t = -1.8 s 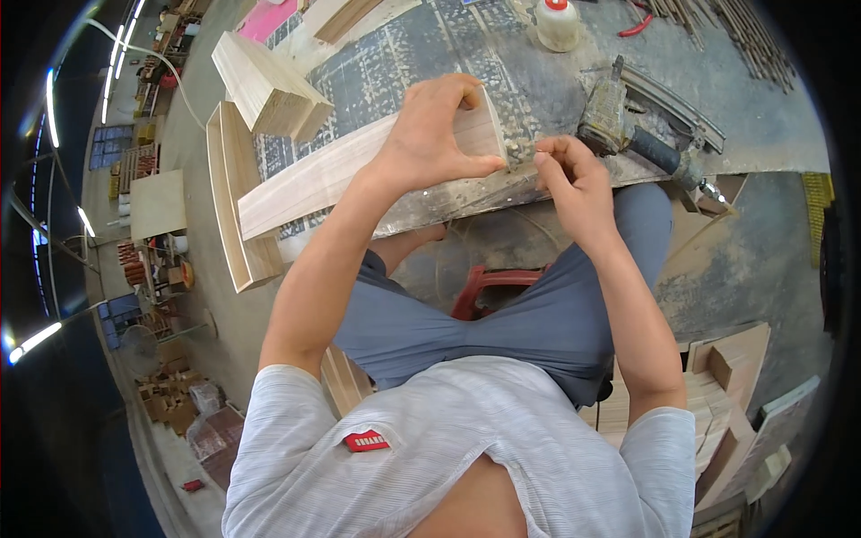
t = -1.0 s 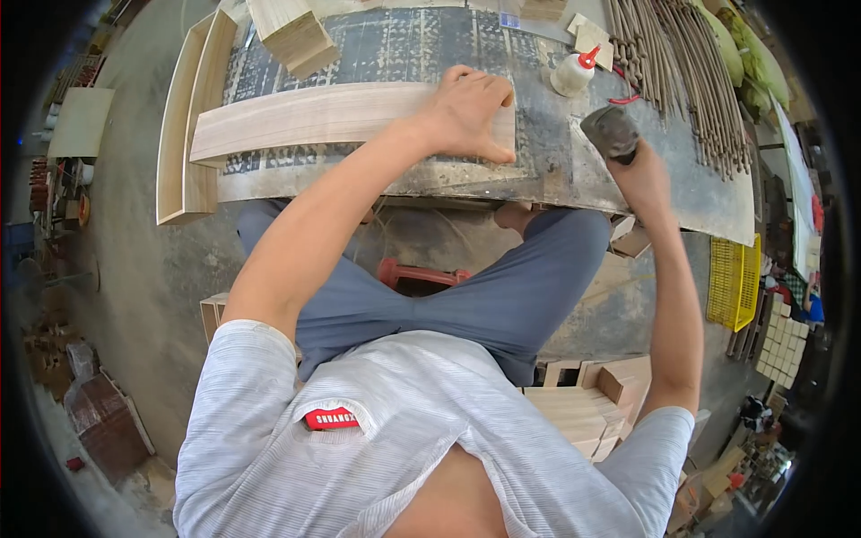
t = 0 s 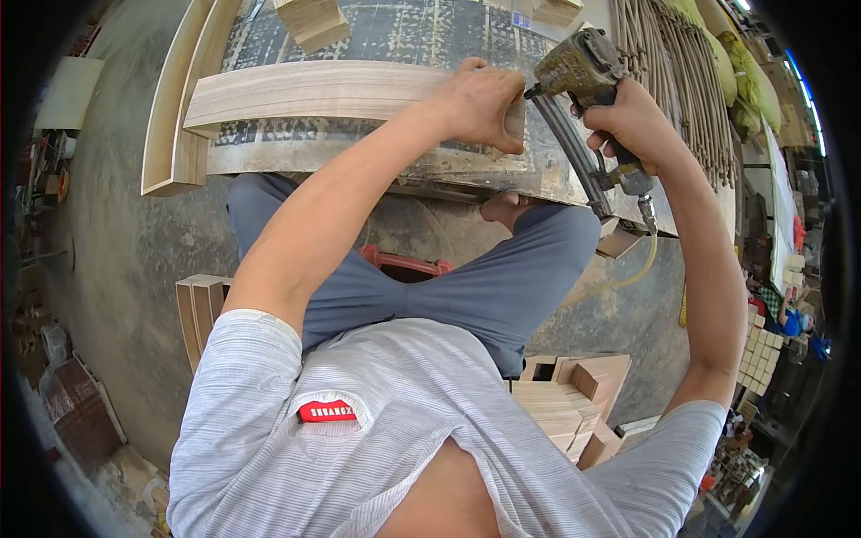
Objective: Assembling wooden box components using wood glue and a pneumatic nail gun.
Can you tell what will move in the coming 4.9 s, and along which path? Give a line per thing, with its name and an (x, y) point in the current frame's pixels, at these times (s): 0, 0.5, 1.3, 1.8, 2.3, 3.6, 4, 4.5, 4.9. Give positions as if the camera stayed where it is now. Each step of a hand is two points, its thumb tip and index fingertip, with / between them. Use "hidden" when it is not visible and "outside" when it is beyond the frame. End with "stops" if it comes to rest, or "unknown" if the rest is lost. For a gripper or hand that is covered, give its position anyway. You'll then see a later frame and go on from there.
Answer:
pneumatic nail gun: (597, 110) (594, 110) (598, 128) (594, 132) (591, 129) (590, 121) (600, 130) (598, 142) (595, 147)
right hand: (585, 117)/(582, 113) (580, 116)/(579, 114) (587, 140)/(585, 133) (587, 148)/(582, 132) (586, 145)/(580, 131) (593, 138)/(583, 121) (602, 144)/(595, 128) (599, 165)/(589, 147) (593, 166)/(584, 149)

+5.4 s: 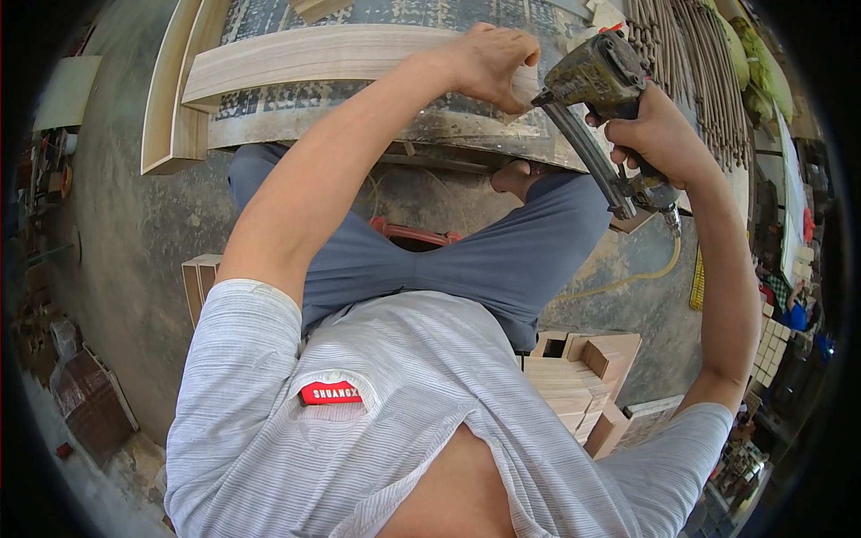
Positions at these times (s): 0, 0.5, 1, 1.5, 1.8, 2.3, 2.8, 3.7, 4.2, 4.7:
U-shaped wooden box frame: (355, 52) (355, 53) (356, 52) (362, 52) (362, 61) outside outside (373, 67) (374, 79) (351, 77)
pneumatic nail gun: (608, 108) (606, 111) (644, 124) (603, 130) (601, 135) (611, 143) stops
left hand: (515, 103)/(526, 63) (517, 105)/(525, 63) (515, 106)/(541, 62) (503, 110)/(539, 59) (416, 91)/(453, 31) outside unknown
right hand: (605, 127)/(596, 112) (604, 129)/(600, 116) (644, 129)/(644, 124) (597, 146)/(610, 104) (596, 155)/(611, 114) (558, 148)/(563, 123) (495, 179)/(500, 138) (536, 106)/(530, 91) (524, 112)/(525, 95) (544, 139)/(550, 149)

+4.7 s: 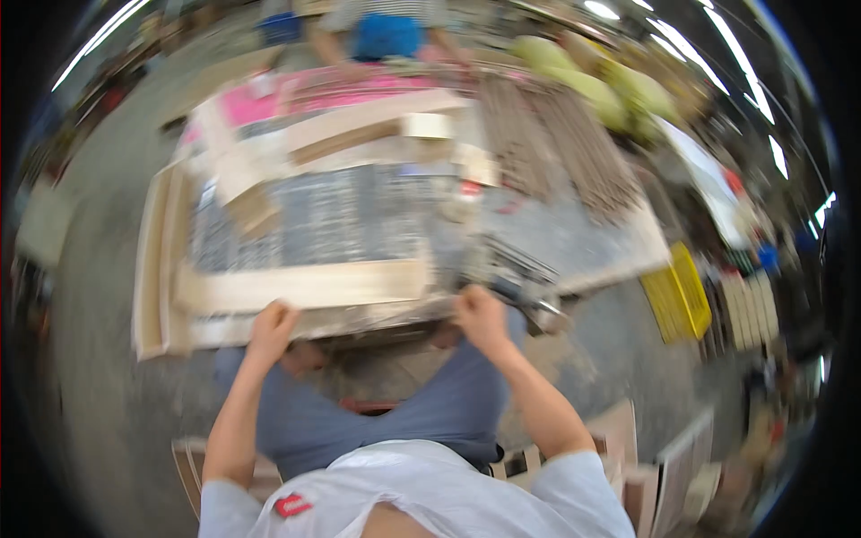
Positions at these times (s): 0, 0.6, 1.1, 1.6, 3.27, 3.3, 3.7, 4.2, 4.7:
white glue bottle with red nozzle: (461, 204) (461, 204) (461, 204) (461, 204) (461, 204) (461, 204) (461, 204) (461, 204) (485, 198)
left hand: (299, 312)/(296, 318) (357, 379)/(353, 369) (379, 389)/(376, 382) (386, 362)/(388, 356) (382, 361)/(381, 357) (380, 360)/(380, 357) (361, 323)/(352, 294) (352, 303)/(339, 266) (354, 303)/(341, 266)
right hand: (458, 299)/(466, 304) (398, 358)/(401, 362) (397, 353)/(411, 362) (391, 365)/(391, 362) (388, 358)/(392, 363) (387, 359)/(391, 364) (406, 353)/(408, 358) (494, 230)/(511, 211) (468, 206)/(481, 197)

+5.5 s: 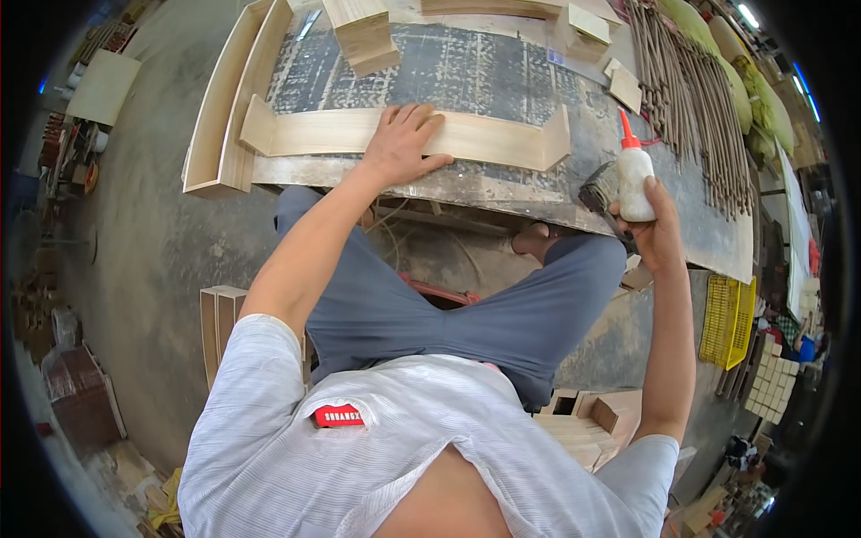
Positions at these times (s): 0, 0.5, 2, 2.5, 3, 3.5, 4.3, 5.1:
white glue bottle with red nozzle: (634, 178) (623, 172) (636, 168) (636, 154) (630, 144) (629, 143) (629, 146) (630, 154)
right hand: (649, 179)/(631, 175) (645, 192)/(628, 176) (659, 163)/(642, 162) (642, 157)/(647, 150) (632, 149)/(648, 137) (630, 144)/(645, 137) (632, 147)/(644, 141) (635, 153)/(642, 151)

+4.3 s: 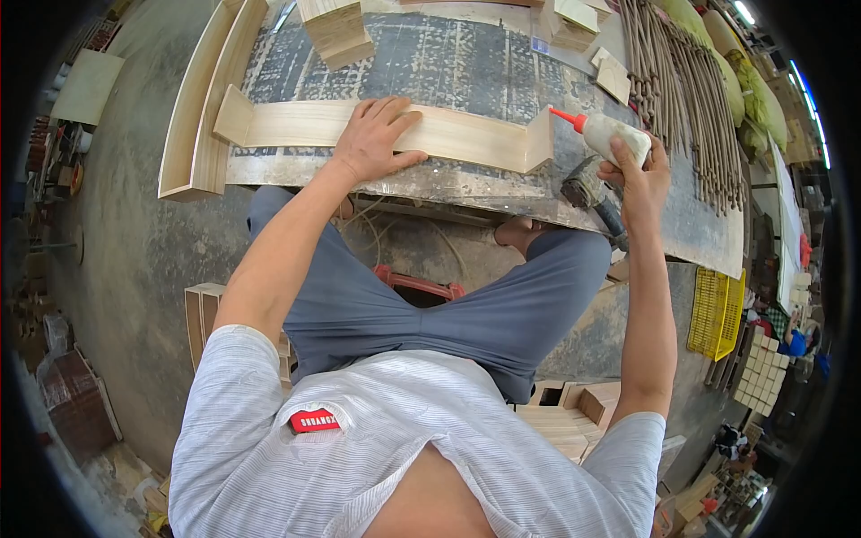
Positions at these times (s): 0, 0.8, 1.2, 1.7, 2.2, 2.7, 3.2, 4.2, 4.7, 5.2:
white glue bottle with red nozzle: (611, 137) (612, 145) (613, 152) (615, 162) (615, 172) (615, 182) (605, 202) (484, 146) (284, 80) (269, 92)
left hand: (420, 154)/(417, 114) (420, 152)/(416, 114) (420, 153)/(415, 114) (420, 152)/(415, 114) (420, 151)/(415, 113) (421, 153)/(415, 113) (420, 152)/(414, 112) (402, 148)/(393, 109) (390, 149)/(375, 113) (388, 150)/(376, 106)
right hand: (615, 138)/(627, 132) (617, 145)/(625, 142) (619, 152)/(626, 149) (621, 162)/(628, 157) (622, 173)/(628, 167) (623, 184)/(626, 178) (615, 201)/(617, 196) (508, 140)/(488, 137) (277, 77)/(299, 53) (260, 91)/(281, 65)

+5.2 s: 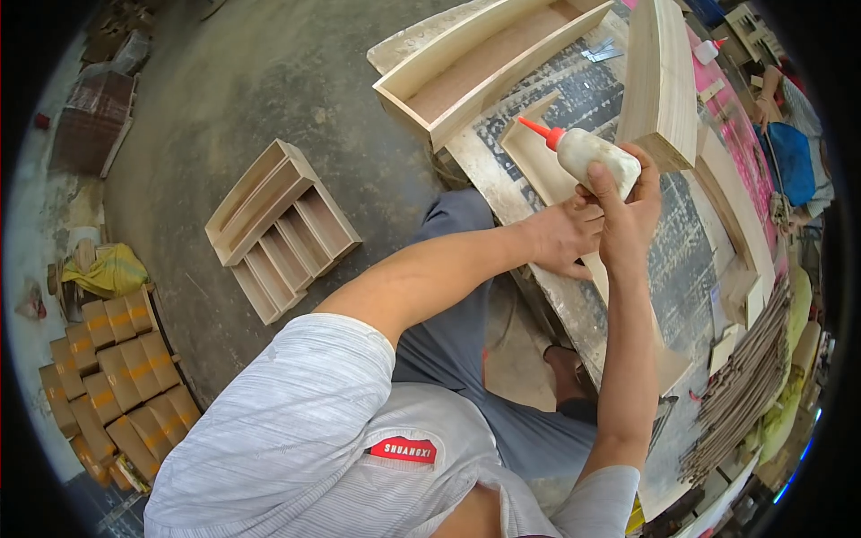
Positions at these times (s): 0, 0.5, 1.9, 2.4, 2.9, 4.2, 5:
white glue bottle with red nozzle: (592, 160) (589, 155) (596, 154) (597, 152) (601, 148) (616, 139) (623, 134)
right hand: (596, 162)/(616, 147) (591, 157)/(612, 143) (597, 154)/(618, 143) (598, 151)/(618, 141) (603, 147)/(620, 138) (617, 136)/(632, 132) (624, 129)/(640, 127)

